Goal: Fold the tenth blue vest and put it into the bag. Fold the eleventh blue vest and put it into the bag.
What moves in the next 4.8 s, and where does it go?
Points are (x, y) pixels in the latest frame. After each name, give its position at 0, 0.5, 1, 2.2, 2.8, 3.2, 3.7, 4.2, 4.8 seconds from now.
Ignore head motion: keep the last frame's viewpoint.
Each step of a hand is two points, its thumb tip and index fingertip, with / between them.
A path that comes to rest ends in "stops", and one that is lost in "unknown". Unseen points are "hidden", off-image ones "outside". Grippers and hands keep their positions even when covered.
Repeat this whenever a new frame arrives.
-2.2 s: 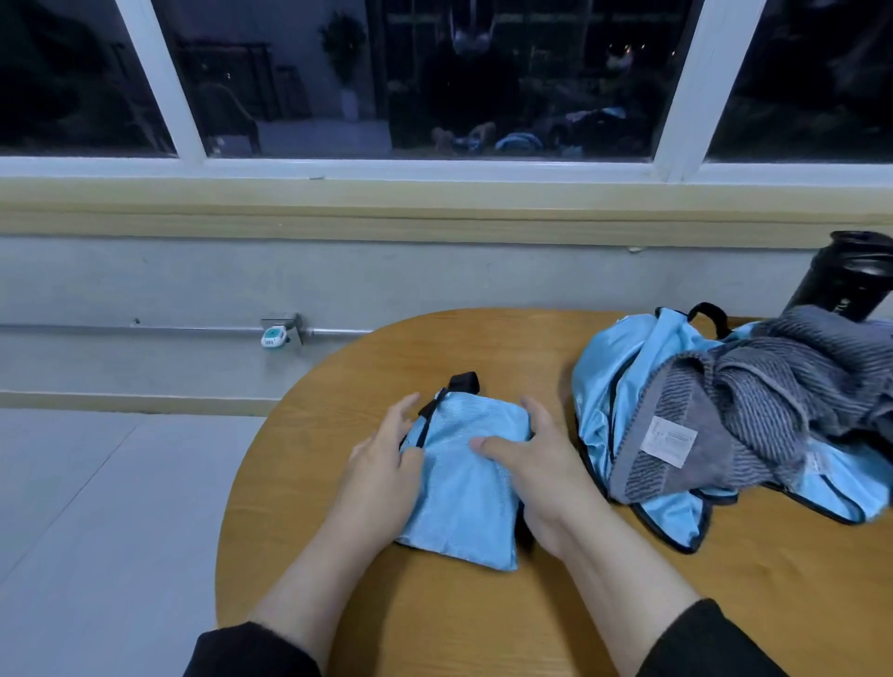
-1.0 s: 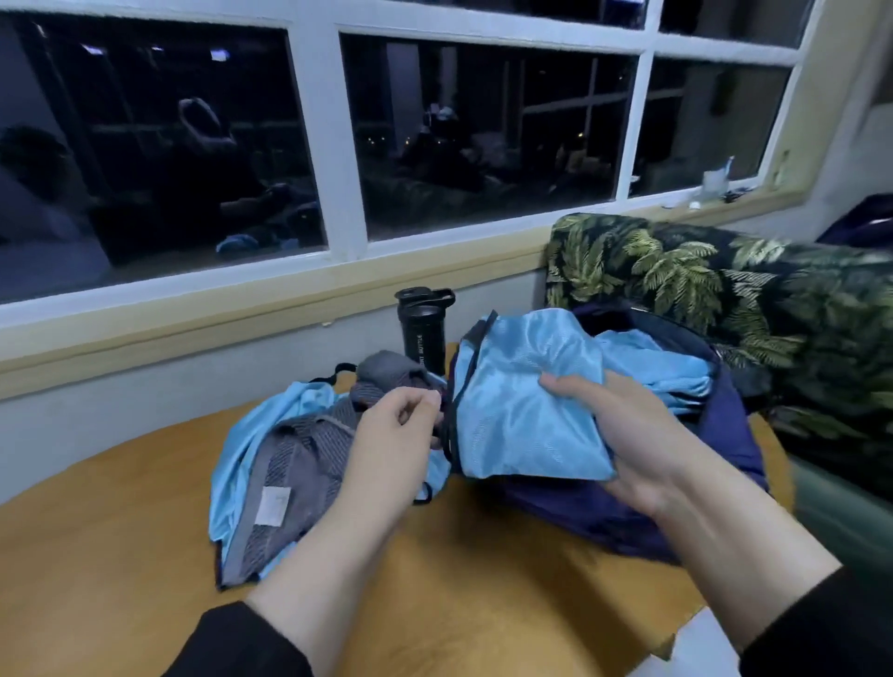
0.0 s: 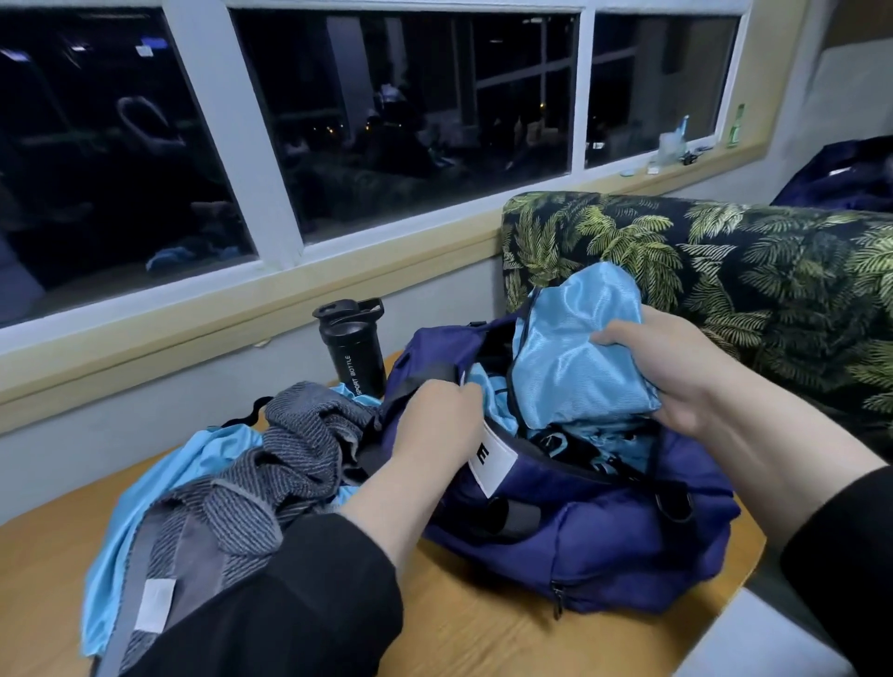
light blue vest with black trim: (579, 355) (505, 371) (493, 408) (471, 364) (507, 425) (507, 425) hidden hidden hidden
light blue vest with black trim: (133, 516) (133, 516) (133, 516) (133, 516) (133, 516) (133, 516) (133, 516) (149, 513) outside
navy duffel bag: (565, 482) (556, 488) (552, 486) (548, 483) (553, 485) (433, 404) stops
left hand: (451, 395)/(464, 408) (425, 379)/(415, 423) (431, 360)/(420, 347) (442, 325)/(422, 355) (426, 312)/(438, 344) (179, 399)/(249, 406) (16, 646)/(33, 607) (119, 546)/(120, 566) outside
right hand: (595, 339)/(580, 321) (526, 374)/(506, 358) (500, 406)/(507, 397) (478, 424)/(445, 409) (527, 284)/(506, 289) (220, 442)/(196, 404) (39, 643)/(48, 592) (84, 586)/(95, 564) outside/(66, 571)

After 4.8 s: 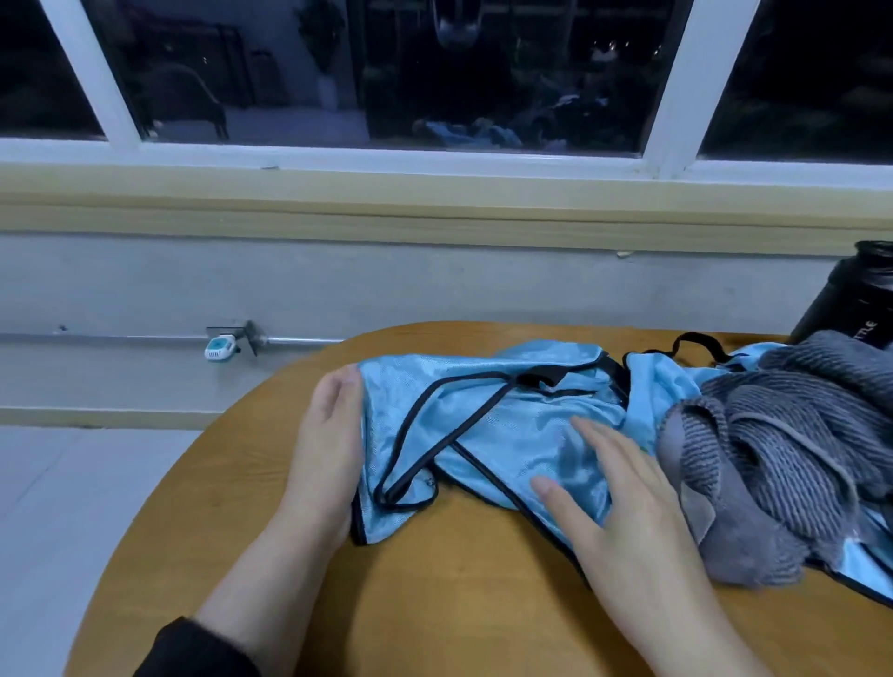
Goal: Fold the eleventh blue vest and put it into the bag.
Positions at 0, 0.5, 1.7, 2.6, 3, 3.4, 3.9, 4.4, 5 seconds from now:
light blue vest with black trim: (488, 426) (455, 418) (456, 440) (451, 427) (452, 428) (428, 516) (414, 562) (371, 591) (394, 500)
left hand: (360, 369)/(380, 370) (344, 381)/(327, 344) (494, 500)/(458, 509) (433, 420)/(427, 446) (300, 418)/(353, 421) (281, 525)/(272, 577) (71, 187)/(153, 190) (169, 260)/(169, 283) outside
right hand: (538, 478)/(565, 416) (411, 478)/(423, 432) (536, 412)/(526, 375) (507, 447)/(491, 434) (507, 489)/(511, 503) (518, 620)/(531, 542) (723, 311)/(692, 323) (563, 463)/(556, 493) (662, 299)/(658, 345)

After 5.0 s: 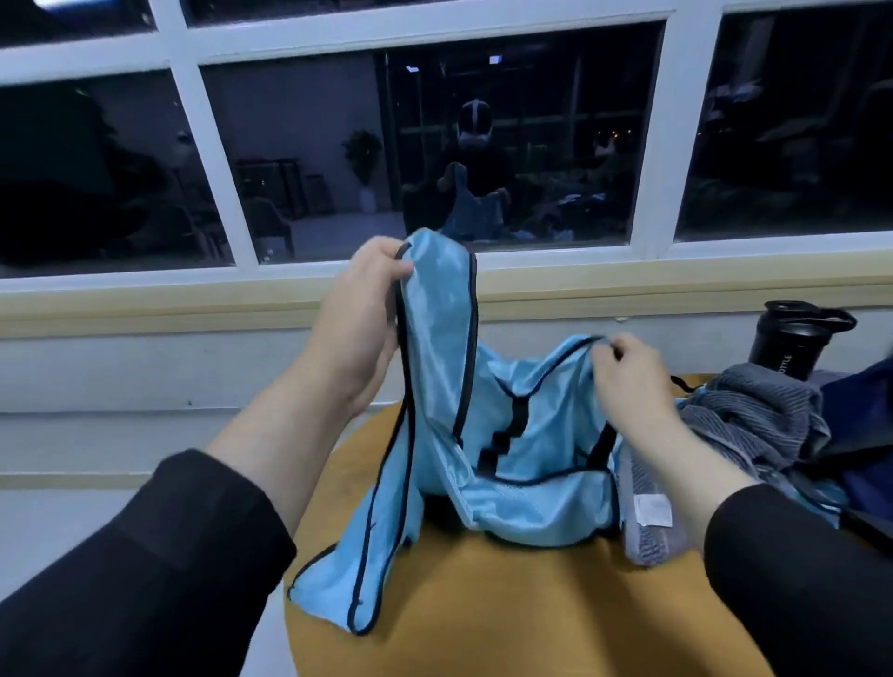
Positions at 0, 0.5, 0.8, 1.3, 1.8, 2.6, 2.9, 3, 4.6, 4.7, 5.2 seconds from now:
light blue vest with black trim: (474, 447) (517, 346) (488, 377) (507, 464) (519, 408) (512, 370) (534, 352) (542, 323) (486, 207) (489, 193) (537, 415)
left hand: (415, 274)/(425, 268) (445, 128)/(434, 134) (477, 167)/(500, 162) (417, 492)/(373, 516) (404, 272)/(416, 269) (351, 24)/(361, 17) outside outside outside outside (338, 391)/(366, 406)
right hand: (604, 344)/(604, 367) (614, 217)/(594, 218) (523, 231)/(536, 211) (533, 268)/(524, 287) (583, 191)/(596, 169) outside/(702, 16) outside outside outside outside (797, 380)/(796, 435)

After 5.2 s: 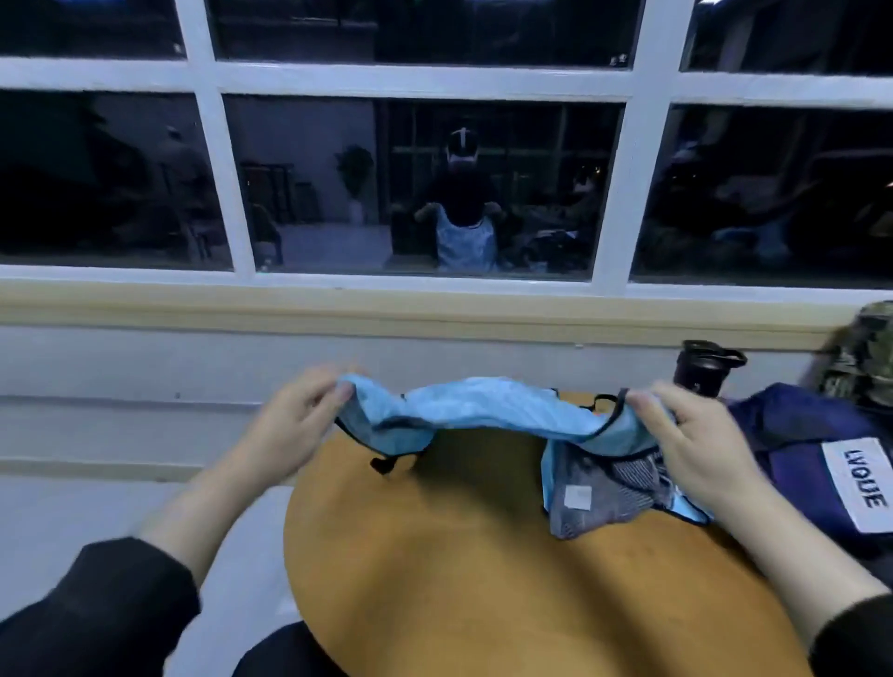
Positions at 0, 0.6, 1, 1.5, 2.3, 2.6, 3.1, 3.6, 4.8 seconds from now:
light blue vest with black trim: (486, 408) (487, 518) (492, 542) (488, 468) (434, 488) (452, 497) (453, 486) (439, 495) (446, 489)
left hand: (350, 385)/(369, 397) (365, 623)/(376, 619) (346, 550)/(361, 565) (410, 343)/(406, 358) (376, 408)/(376, 415) (413, 391)/(416, 374) (451, 482)/(444, 452) (402, 501)/(395, 482) (285, 461)/(312, 463)
right hand: (634, 391)/(645, 429) (643, 602)/(682, 646) (635, 563)/(696, 597) (553, 336)/(578, 355) (489, 386)/(493, 407) (504, 394)/(527, 381) (468, 496)/(472, 467) (479, 511)/(486, 517) (338, 497)/(341, 515)

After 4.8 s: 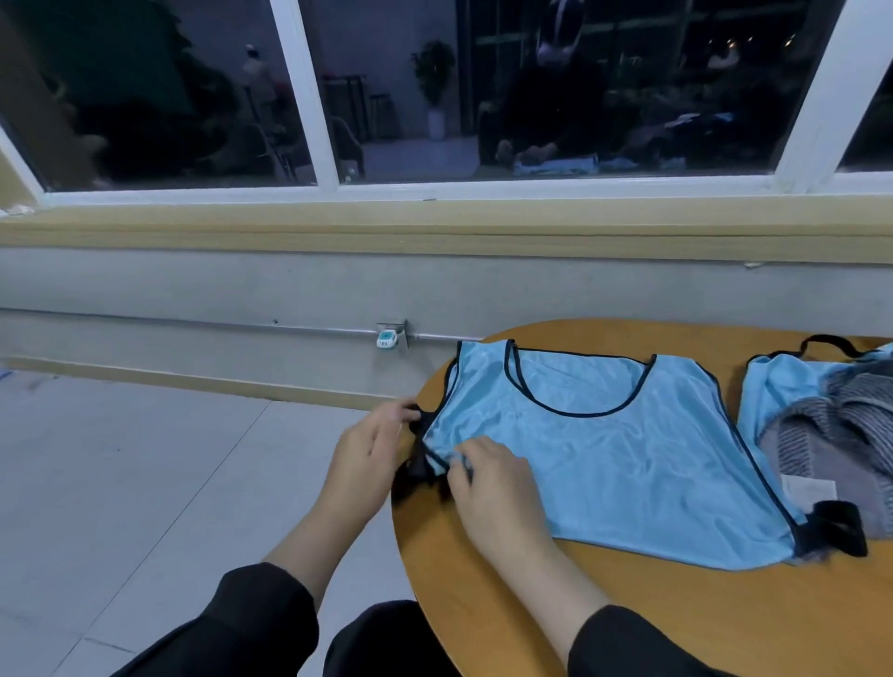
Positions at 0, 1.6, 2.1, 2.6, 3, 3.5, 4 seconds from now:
light blue vest with black trim: (607, 461) (643, 478) (596, 465) (588, 461) (586, 457) (587, 444) (599, 443)
left hand: (392, 408)/(422, 410) (571, 335)/(564, 316) (561, 420)/(561, 398) (528, 344)/(517, 361) (531, 347)/(535, 343) (585, 449)/(583, 417) (570, 527)/(573, 520)
right hand: (457, 455)/(462, 477) (820, 430)/(820, 416) (623, 485)/(620, 424) (627, 424)/(643, 386) (647, 417)/(642, 403) (651, 447)/(639, 453) (680, 537)/(662, 508)

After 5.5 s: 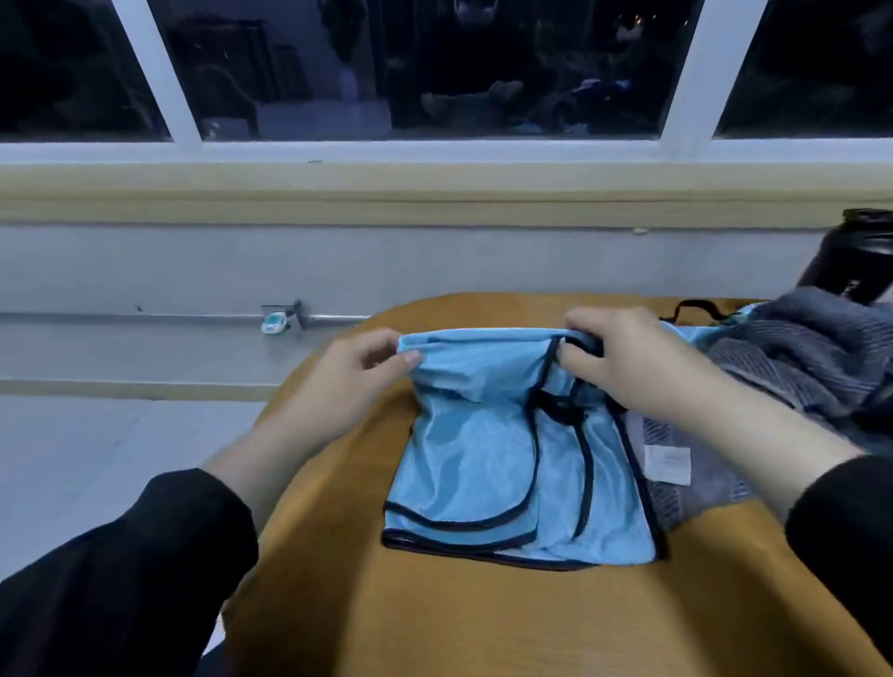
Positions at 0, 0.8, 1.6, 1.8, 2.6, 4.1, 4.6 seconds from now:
light blue vest with black trim: (516, 447) (487, 488) (421, 477) (400, 464) (470, 460) (756, 481) outside
left hand: (417, 353)/(416, 364) (474, 466)/(452, 401) (370, 418)/(355, 422) (350, 399)/(346, 401) (463, 436)/(465, 408) (770, 438)/(740, 392) outside
right hand: (560, 346)/(586, 356) (500, 472)/(514, 405) (426, 465)/(447, 401) (424, 458)/(446, 395) (485, 429)/(507, 390) (804, 486)/(759, 448) outside

